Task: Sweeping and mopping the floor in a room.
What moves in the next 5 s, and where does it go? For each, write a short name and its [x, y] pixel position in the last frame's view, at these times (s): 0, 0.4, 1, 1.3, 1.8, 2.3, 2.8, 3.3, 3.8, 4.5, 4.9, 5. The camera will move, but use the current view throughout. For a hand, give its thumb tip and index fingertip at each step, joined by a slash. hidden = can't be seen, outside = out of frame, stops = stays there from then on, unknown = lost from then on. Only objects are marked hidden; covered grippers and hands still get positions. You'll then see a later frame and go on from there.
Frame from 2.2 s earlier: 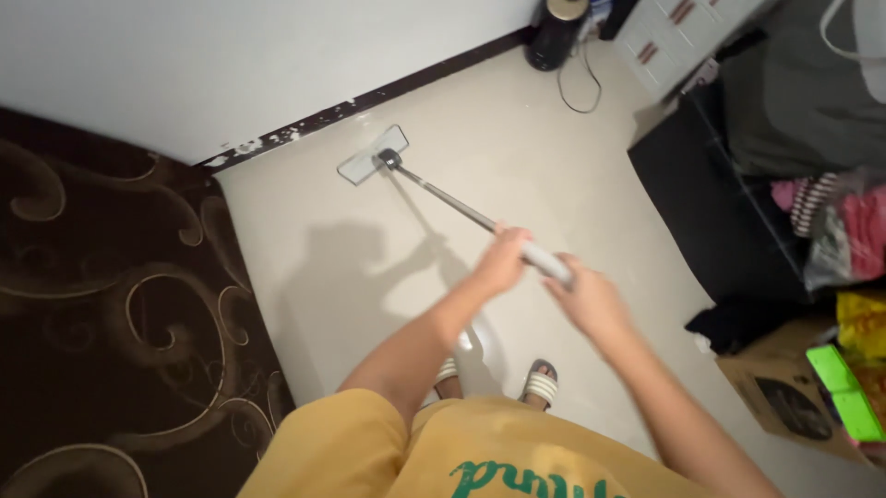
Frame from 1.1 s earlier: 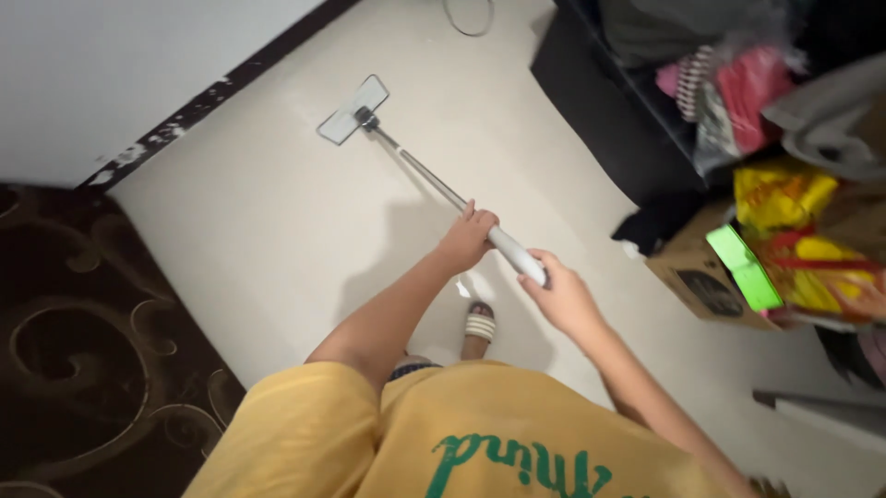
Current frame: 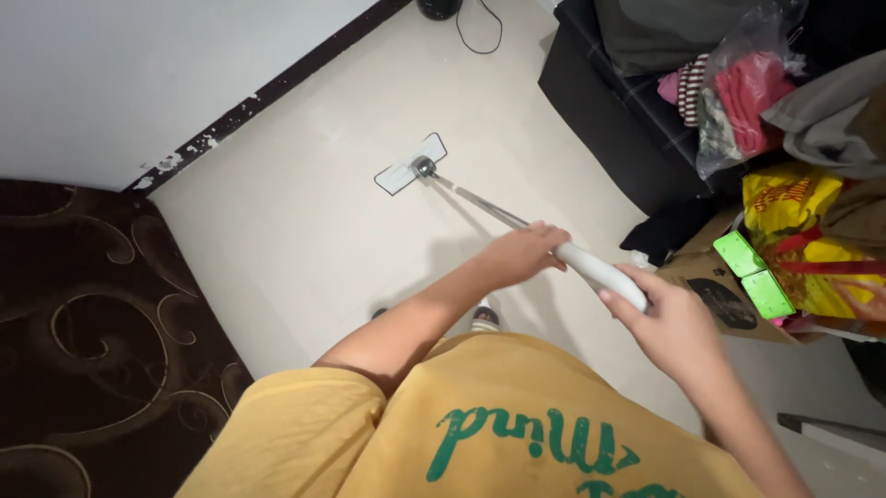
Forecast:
flat mop with metal pole and white grip: [490, 209] [510, 233] [503, 235] [504, 235] [516, 242] [446, 166] [489, 211] [417, 148] [444, 170] [358, 157] [291, 118] [287, 122]
left hand: [565, 268]/[564, 247] [605, 303]/[602, 276] [590, 309]/[588, 281] [595, 318]/[592, 289] [607, 331]/[605, 302] [496, 228]/[495, 196] [602, 285]/[603, 256] [500, 199]/[495, 189] [533, 230]/[537, 213] [430, 202]/[437, 189] [360, 165]/[365, 151] [362, 162]/[364, 156]
right hand: [606, 297]/[619, 273] [677, 351]/[677, 309] [650, 354]/[650, 331] [654, 365]/[664, 333] [668, 383]/[687, 366] [510, 242]/[521, 232] [639, 312]/[650, 287] [511, 219]/[518, 204] [566, 261]/[580, 237] [443, 216]/[440, 201] [365, 174]/[362, 166] [365, 177]/[362, 168]

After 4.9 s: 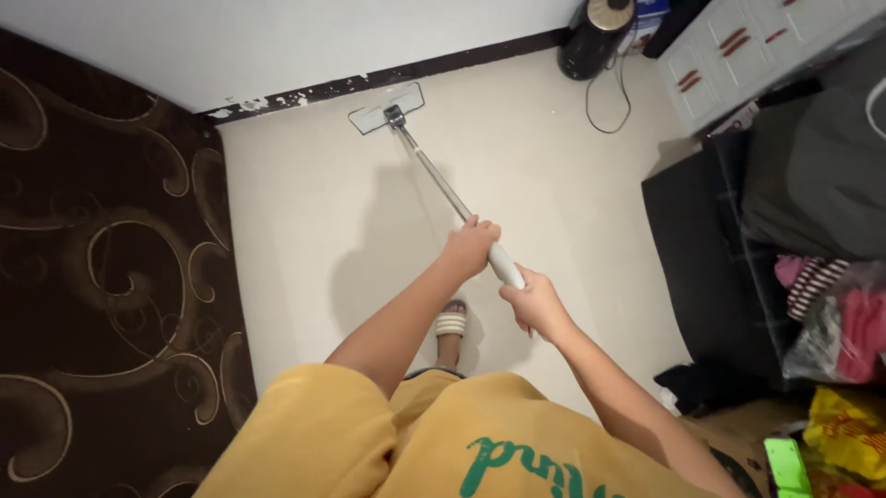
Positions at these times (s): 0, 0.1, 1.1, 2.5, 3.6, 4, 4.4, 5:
flat mop with metal pole and white grip: [443, 184] [440, 190] [575, 263] [656, 225] [604, 151] [577, 157] [562, 156] [525, 169]
left hand: [484, 249]/[494, 239] [491, 253]/[496, 249] [660, 384]/[659, 367] [720, 338]/[709, 322] [649, 233]/[647, 212] [616, 242]/[609, 220] [591, 236]/[594, 214] [528, 233]/[540, 204]
right hand: [507, 292]/[501, 273] [512, 304]/[505, 282] [696, 472]/[712, 441] unknown

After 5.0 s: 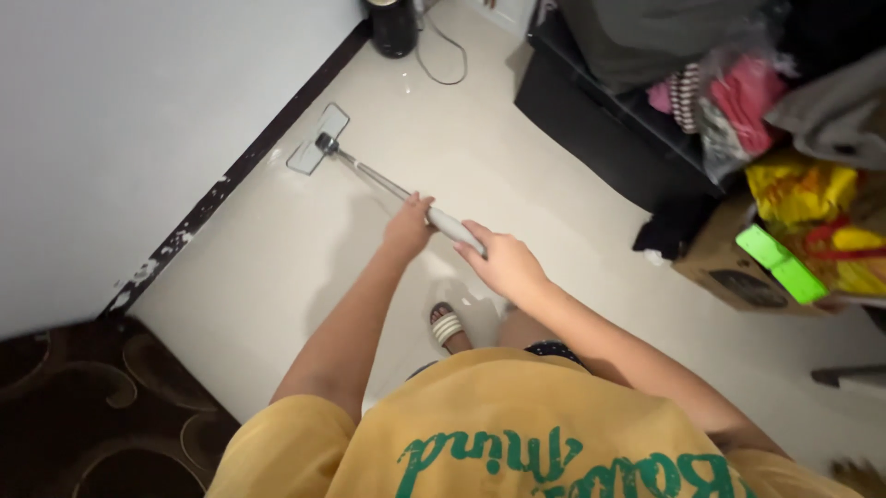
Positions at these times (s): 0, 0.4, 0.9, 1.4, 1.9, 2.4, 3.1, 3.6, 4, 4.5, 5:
flat mop with metal pole and white grip: [389, 185] [516, 279] [725, 485] [662, 363] [571, 192] [557, 113] [633, 211] [574, 106] [567, 74] [616, 166] [637, 193]
left hand: [439, 227]/[431, 197] [591, 334]/[583, 314] outside [719, 460]/[711, 436] [590, 260]/[588, 230] [560, 230]/[540, 205] [674, 252]/[656, 244] [582, 229]/[558, 225] [544, 244]/[531, 243] [587, 223]/[579, 224] [613, 255]/[602, 251]
right hand: [459, 245]/[465, 222] [648, 382]/[653, 356] outside outside [643, 289]/[648, 282] [604, 180]/[613, 176] [716, 317]/[725, 290] [606, 172]/[612, 161] [611, 131]/[612, 126] [676, 254]/[686, 229] [692, 279]/[699, 253]

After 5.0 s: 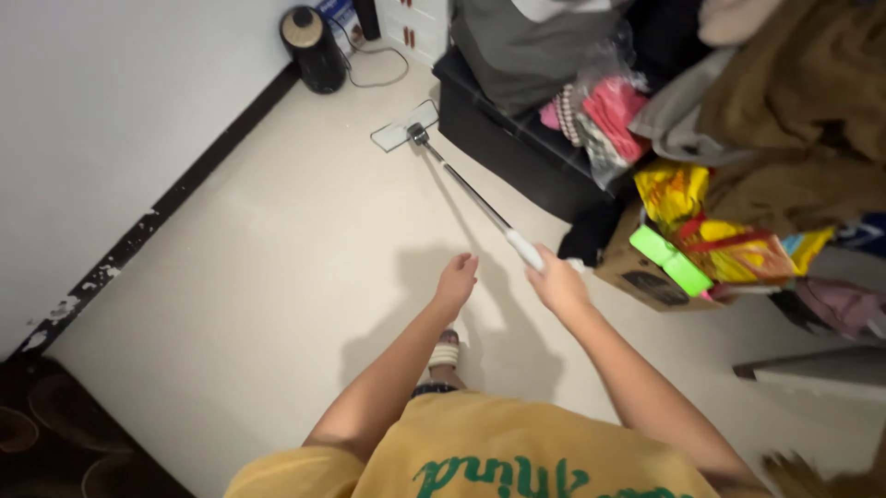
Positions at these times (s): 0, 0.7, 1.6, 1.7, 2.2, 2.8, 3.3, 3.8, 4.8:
flat mop with metal pole and white grip: [475, 195] [689, 410] [679, 458] [677, 461] [540, 351] [390, 312] [413, 367] [263, 318] [170, 359]
left hand: [474, 256]/[471, 255] [647, 391]/[638, 385] [685, 487]/[693, 451] outside/[718, 483] [581, 416]/[586, 368] [448, 396]/[431, 352] [435, 403]/[434, 358] [360, 397]/[343, 356] [323, 456]/[305, 415]
right hand: [530, 271]/[536, 246] outside outside outside [697, 447]/[683, 402] [492, 390]/[486, 354] [564, 463]/[549, 421] [362, 365]/[352, 333] [271, 380]/[264, 353]

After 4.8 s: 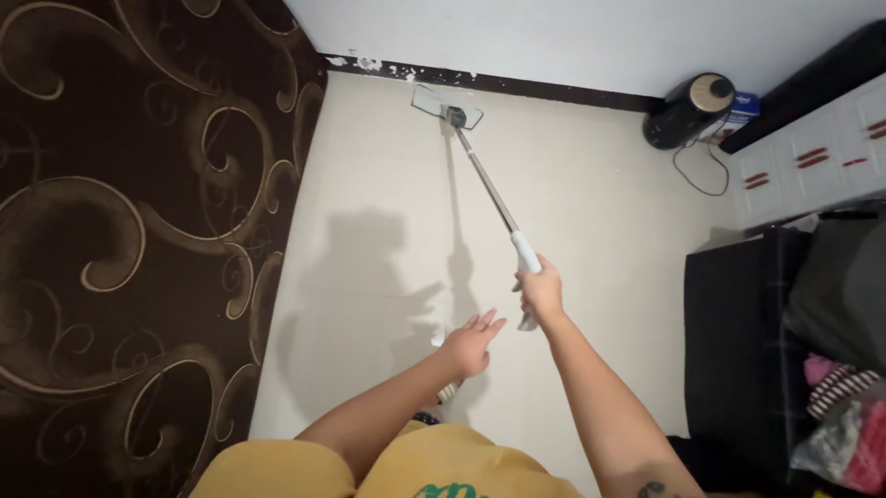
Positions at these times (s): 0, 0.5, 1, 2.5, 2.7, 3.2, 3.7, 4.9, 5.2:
flat mop with metal pole and white grip: [491, 190] [530, 369] hidden [300, 363] [269, 338] [290, 255] [342, 140] [429, 69] [444, 63]
left hand: [481, 354]/[502, 319] [501, 400]/[515, 366] [505, 481]/[523, 452] [367, 393]/[362, 381] [326, 372]/[328, 363] [349, 302]/[340, 294] [410, 173]/[410, 174] [467, 106]/[465, 118] [474, 90]/[468, 106]
right hand: [521, 277]/[529, 255] outside/[614, 471] unknown

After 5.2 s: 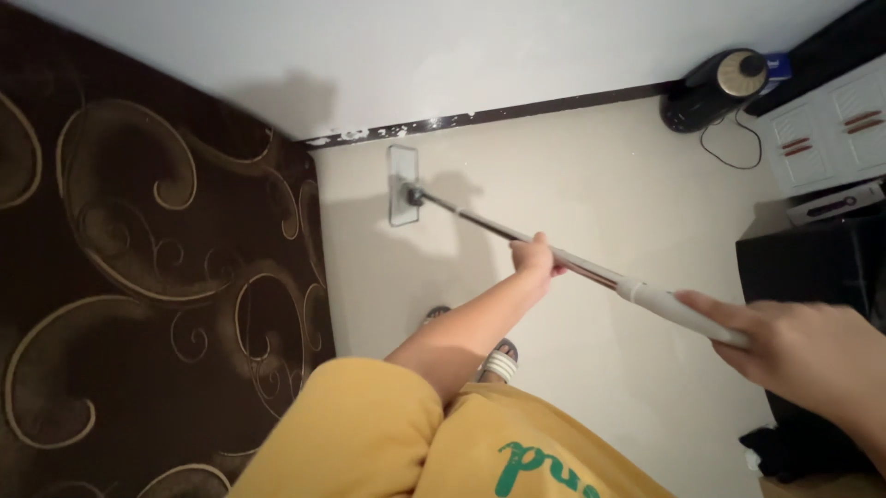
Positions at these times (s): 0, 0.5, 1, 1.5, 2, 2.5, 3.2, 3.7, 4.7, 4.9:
flat mop with metal pole and white grip: [519, 239] [469, 200] [505, 188] [579, 241] [595, 284] [522, 258] [618, 332] [578, 286] [524, 258] [548, 263]
left hand: [542, 230]/[534, 240] [485, 192]/[485, 202] [522, 185]/[506, 195] [597, 252]/[555, 248] [603, 289]/[582, 293] [529, 260]/[510, 262] [649, 351]/[605, 327] [602, 294]/[553, 284] [549, 266]/[506, 259] [571, 269]/[528, 262]
right hand: [721, 346]/[682, 287] [648, 238]/[618, 204] [679, 243]/[657, 205] [752, 365]/[749, 322] [761, 467]/[752, 409] [673, 378]/[660, 335] outside [757, 451]/[749, 403] [676, 401]/[675, 360] [708, 435]/[689, 392]

